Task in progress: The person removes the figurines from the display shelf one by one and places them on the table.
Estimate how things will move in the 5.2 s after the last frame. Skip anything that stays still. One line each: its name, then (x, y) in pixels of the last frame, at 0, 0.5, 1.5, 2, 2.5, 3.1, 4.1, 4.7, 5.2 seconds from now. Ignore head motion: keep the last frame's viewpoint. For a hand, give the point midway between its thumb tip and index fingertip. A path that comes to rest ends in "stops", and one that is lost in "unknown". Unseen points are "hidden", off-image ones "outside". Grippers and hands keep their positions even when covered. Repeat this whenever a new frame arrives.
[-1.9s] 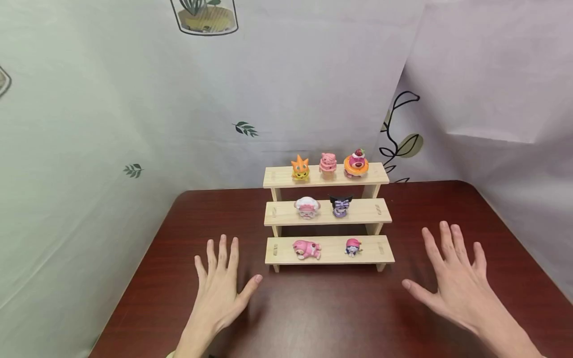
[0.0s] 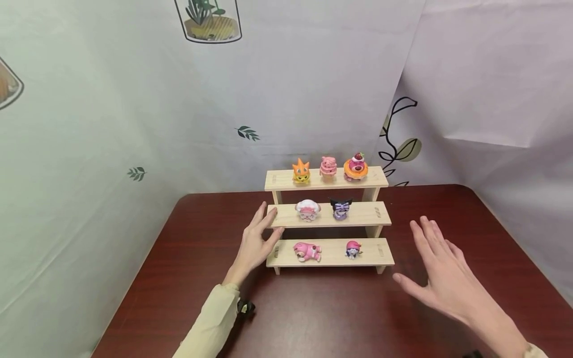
pink bear figurine in orange ring: (355, 169) (355, 169) (355, 169) (355, 169) (356, 168) (356, 168) (358, 168) (356, 178) (345, 200)
right hand: (404, 251) (399, 231) (383, 175) (366, 167) (358, 165) (354, 166) (356, 166) (353, 178) (343, 201)

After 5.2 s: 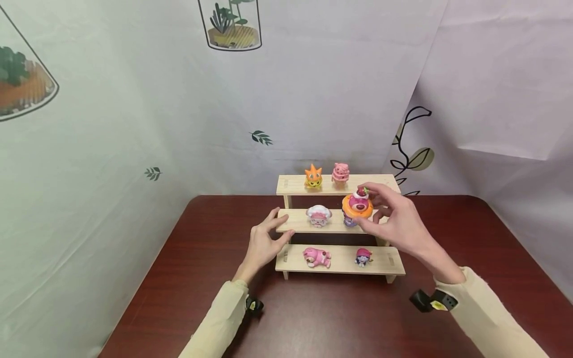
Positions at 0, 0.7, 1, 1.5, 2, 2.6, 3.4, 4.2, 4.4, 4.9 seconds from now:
pink bear figurine in orange ring: (358, 205) (341, 238) (333, 252) (320, 270) (308, 288) (296, 306) (284, 318) (280, 319) stops
right hand: (356, 206) (337, 241) (327, 256) (314, 275) (300, 293) (289, 313) (276, 327) (271, 329) stops

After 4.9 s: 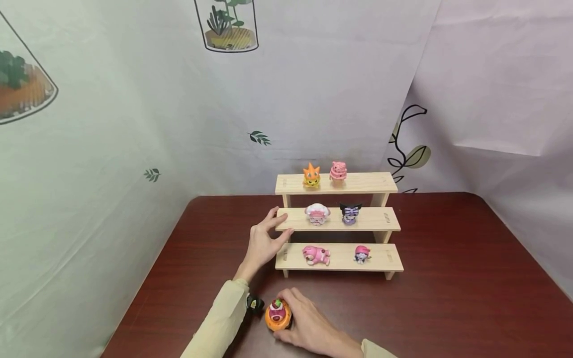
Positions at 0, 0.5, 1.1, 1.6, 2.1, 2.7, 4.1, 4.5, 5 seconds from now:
right hand: (269, 325) (269, 330) (271, 325) (273, 327) (291, 311) (328, 245) (349, 174) (346, 173) (340, 173)

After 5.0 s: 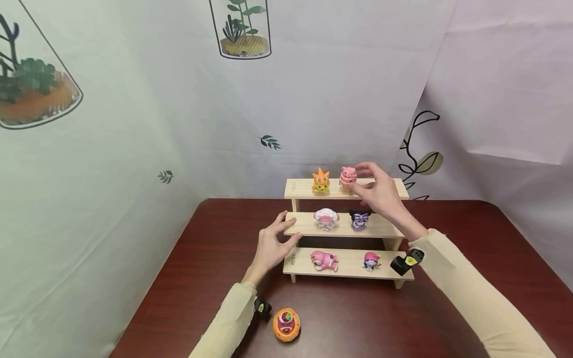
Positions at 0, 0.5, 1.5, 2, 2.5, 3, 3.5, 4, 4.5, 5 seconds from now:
pink swirl ice-cream figurine: (348, 178) (348, 178) (351, 177) (350, 186) (347, 202) (349, 221) (347, 241) (344, 262) (339, 282) (335, 296)
right hand: (350, 178) (346, 177) (348, 177) (345, 187) (344, 204) (346, 224) (344, 246) (339, 268) (334, 288) (330, 302)

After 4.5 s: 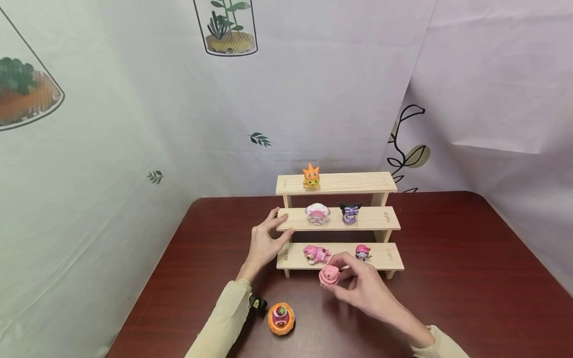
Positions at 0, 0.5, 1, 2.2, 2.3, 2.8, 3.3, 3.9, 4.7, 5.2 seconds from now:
pink swirl ice-cream figurine: (329, 275) (326, 289) (320, 303) (316, 314) stops
right hand: (325, 281) (322, 295) (315, 310) (312, 323) (312, 323) (313, 324) (323, 304) (332, 248) (327, 198) (324, 185)

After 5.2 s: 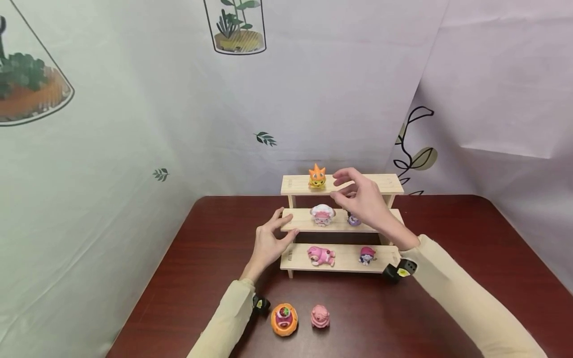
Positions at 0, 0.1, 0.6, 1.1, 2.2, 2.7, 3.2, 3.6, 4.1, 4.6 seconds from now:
orange and yellow spiky figurine: (317, 178) (317, 178) (317, 178) (317, 177) (317, 177) (320, 177) (326, 190) (333, 204) (344, 226) (351, 247)
right hand: (330, 186) (329, 184) (323, 176) (318, 175) (313, 176) (316, 178) (323, 191) (331, 207) (343, 230) (348, 254)

